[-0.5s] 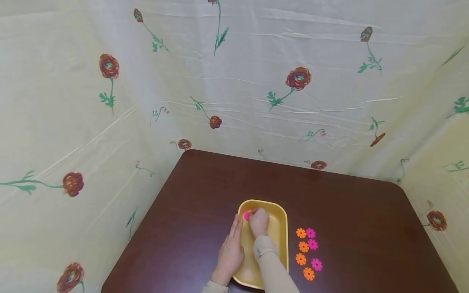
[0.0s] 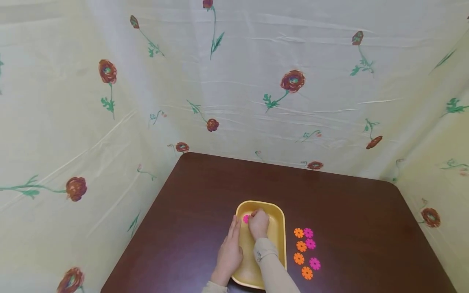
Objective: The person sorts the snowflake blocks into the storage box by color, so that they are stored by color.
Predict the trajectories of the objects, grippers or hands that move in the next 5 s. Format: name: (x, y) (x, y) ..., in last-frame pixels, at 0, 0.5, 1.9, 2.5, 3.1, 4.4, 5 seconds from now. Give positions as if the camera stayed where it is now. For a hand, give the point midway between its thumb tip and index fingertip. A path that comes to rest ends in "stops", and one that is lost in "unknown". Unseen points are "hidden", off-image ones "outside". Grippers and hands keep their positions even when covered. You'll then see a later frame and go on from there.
pink snowflake block: (311, 243) (311, 243) hidden (308, 246) (309, 248) (297, 227) (272, 216)
right hand: (244, 215) (262, 198) (299, 238) (300, 241) (301, 245) (291, 221) (267, 210)

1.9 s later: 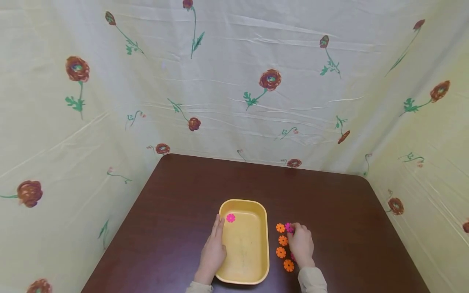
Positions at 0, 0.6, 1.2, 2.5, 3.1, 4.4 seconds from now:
pink snowflake block: hidden (290, 235) (291, 236) (279, 217) (255, 208) (240, 216)
right hand: (282, 229) (283, 232) (283, 235) (274, 213) (251, 204) (236, 213)

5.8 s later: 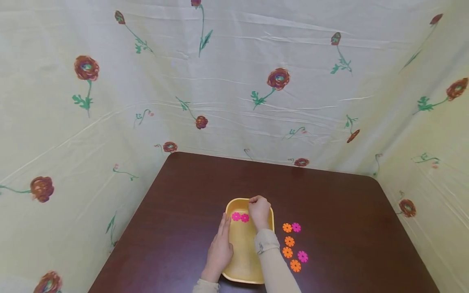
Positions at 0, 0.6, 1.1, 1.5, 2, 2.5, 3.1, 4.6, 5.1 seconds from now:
pink snowflake block: (296, 227) (296, 227) (296, 227) (296, 227) (297, 226) (296, 227) (297, 227) (281, 203) (258, 198)
right hand: (243, 202) (262, 194) (279, 203) (286, 216) (288, 223) (287, 223) (289, 226) (274, 198) (252, 194)

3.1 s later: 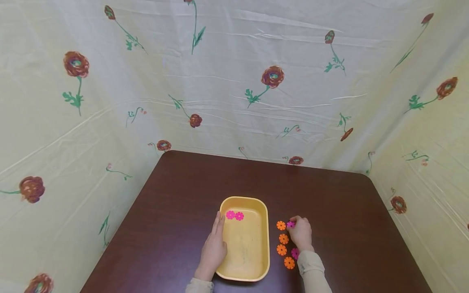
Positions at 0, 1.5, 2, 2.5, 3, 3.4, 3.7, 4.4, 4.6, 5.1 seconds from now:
pink snowflake block: (291, 225) (274, 201) (252, 197) (240, 206) (234, 216) (229, 223) stops
right hand: (283, 223) (268, 196) (246, 192) (234, 202) unknown

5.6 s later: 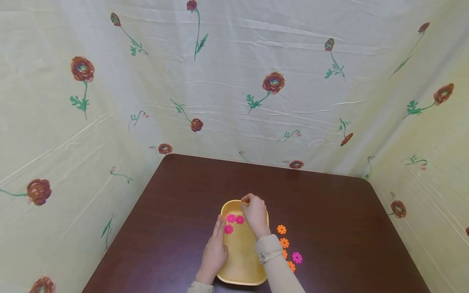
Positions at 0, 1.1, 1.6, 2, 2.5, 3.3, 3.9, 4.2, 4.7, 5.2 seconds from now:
pink snowflake block: (297, 258) (297, 258) (297, 258) (297, 257) (297, 256) (298, 254) (299, 252) (294, 237) (277, 217) (260, 208)
right hand: (235, 202) (273, 220) (282, 235) (285, 245) (287, 250) (288, 253) (290, 248) (284, 233) (268, 212) (251, 202)

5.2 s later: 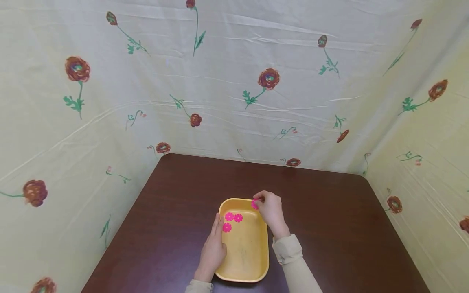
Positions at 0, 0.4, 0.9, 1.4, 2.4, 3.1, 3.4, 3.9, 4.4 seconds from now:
pink snowflake block: (256, 203) (245, 203) (237, 211) (234, 215) (234, 225) stops
right hand: (248, 199) (238, 199) (231, 206) (227, 211) (229, 221) (231, 220) (229, 216) (231, 199) (256, 197)

